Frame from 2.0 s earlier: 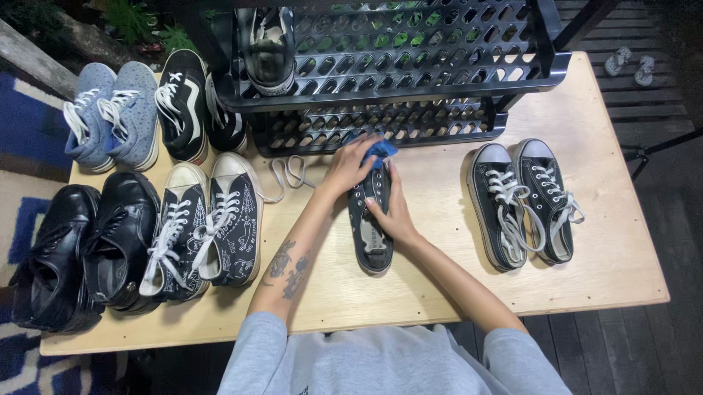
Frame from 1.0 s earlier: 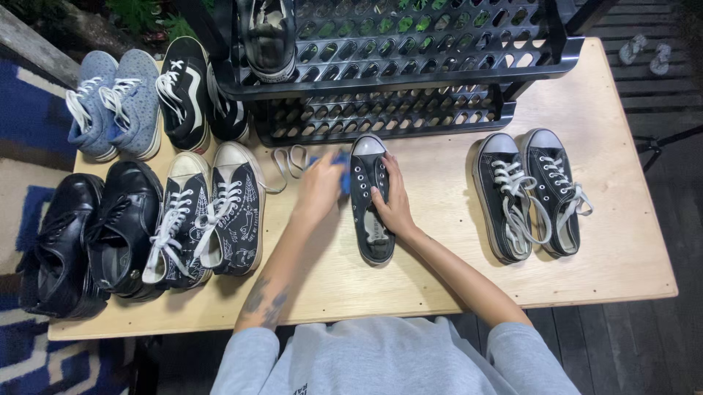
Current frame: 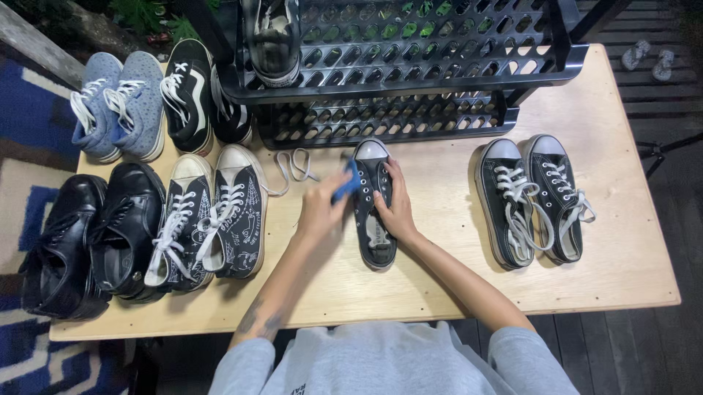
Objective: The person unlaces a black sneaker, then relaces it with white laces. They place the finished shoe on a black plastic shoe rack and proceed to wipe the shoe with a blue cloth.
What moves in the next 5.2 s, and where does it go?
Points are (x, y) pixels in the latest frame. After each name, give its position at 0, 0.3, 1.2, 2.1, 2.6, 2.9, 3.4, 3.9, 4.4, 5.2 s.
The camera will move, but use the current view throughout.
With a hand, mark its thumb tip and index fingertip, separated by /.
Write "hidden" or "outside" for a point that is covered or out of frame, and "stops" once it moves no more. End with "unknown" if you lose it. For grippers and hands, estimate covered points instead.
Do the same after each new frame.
blue cloth: (347, 183) (361, 157) (356, 164) (366, 211) (406, 149) (384, 162) (400, 217) (364, 146) (357, 146) (399, 218)
left hand: (345, 192)/(350, 175) (363, 170)/(361, 148) (354, 179)/(359, 156) (363, 215)/(366, 200) (356, 161)/(369, 145) (372, 181)/(358, 156) (360, 179)/(346, 151) (343, 185)/(340, 191) (350, 190)/(347, 184) (356, 191)/(353, 184)
right hand: (377, 192)/(388, 163) (378, 190)/(390, 162) (377, 190)/(393, 162) (385, 189)/(390, 165) (403, 166)/(406, 139) (385, 181)/(381, 156) (407, 225)/(394, 207) (374, 159)/(362, 150) (362, 162)/(355, 152) (392, 227)/(399, 212)

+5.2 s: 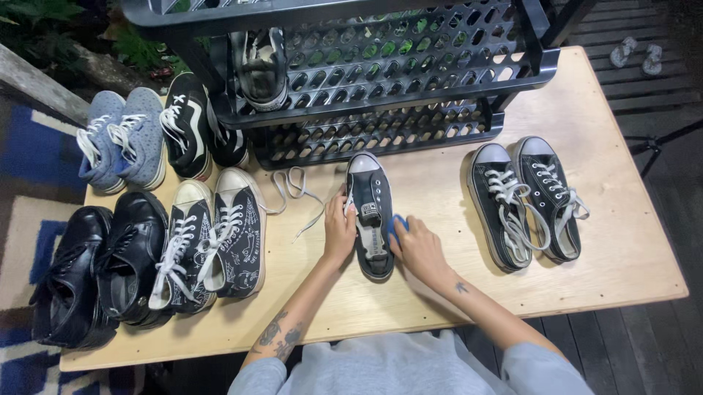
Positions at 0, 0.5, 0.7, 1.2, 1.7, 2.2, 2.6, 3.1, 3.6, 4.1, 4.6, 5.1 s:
blue cloth: (397, 228) (429, 186) (394, 184) (408, 251) (398, 190) (431, 250) (389, 271) (406, 268) (403, 270) (417, 252) (397, 159) (414, 254)
unlaced black sneaker: (370, 217) (373, 214) (372, 218) (371, 212) (382, 212) stops
left hand: (352, 205)/(350, 198) (322, 203)/(323, 198) (362, 230)/(356, 223) (388, 259)/(388, 251) (408, 266)/(396, 256) (408, 263)/(396, 255) (401, 249)/(397, 249) (401, 226)/(399, 249) (394, 223)/(397, 250) (404, 259)/(398, 254) (394, 281)/(400, 256) (394, 279)/(402, 259)
right hand: (390, 238)/(396, 222) (428, 189)/(432, 167) (393, 189)/(391, 167) (406, 254)/(396, 238) (399, 205)/(390, 183) (432, 260)/(416, 241) (401, 285)/(382, 278) (409, 287)/(402, 274) (406, 288)/(394, 278) (416, 262)/(414, 254) (395, 164)/(396, 149) (416, 263)/(411, 251)

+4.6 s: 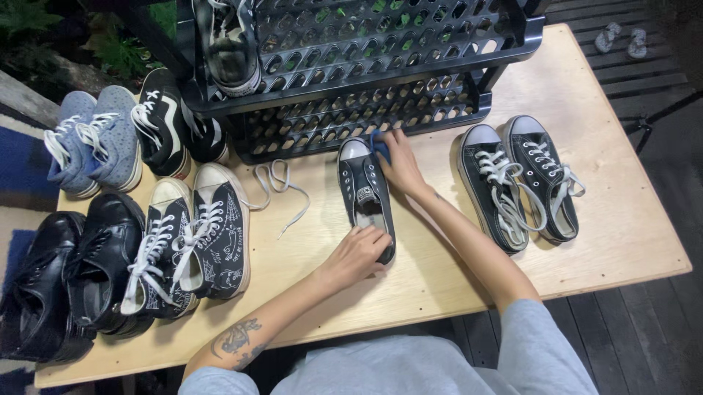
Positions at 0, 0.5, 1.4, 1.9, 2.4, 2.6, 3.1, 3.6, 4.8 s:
blue cloth: (379, 146) (398, 241) (371, 149) (427, 187) (445, 180) stops
left hand: (381, 272)/(385, 246) (381, 270)/(389, 249) (365, 208)/(339, 178) (296, 227)/(284, 216) (286, 226)/(289, 229) (324, 190)/(325, 190) (339, 181)/(320, 158) (323, 169)/(319, 166) (352, 181)/(343, 166)
right hand: (379, 154)/(378, 138) (402, 252)/(397, 240) (368, 155)/(369, 143) (421, 194)/(431, 171) (374, 183)/(377, 170) (350, 203)/(350, 195) (354, 176)/(358, 171) (355, 169)/(355, 164) (356, 166)/(357, 162)

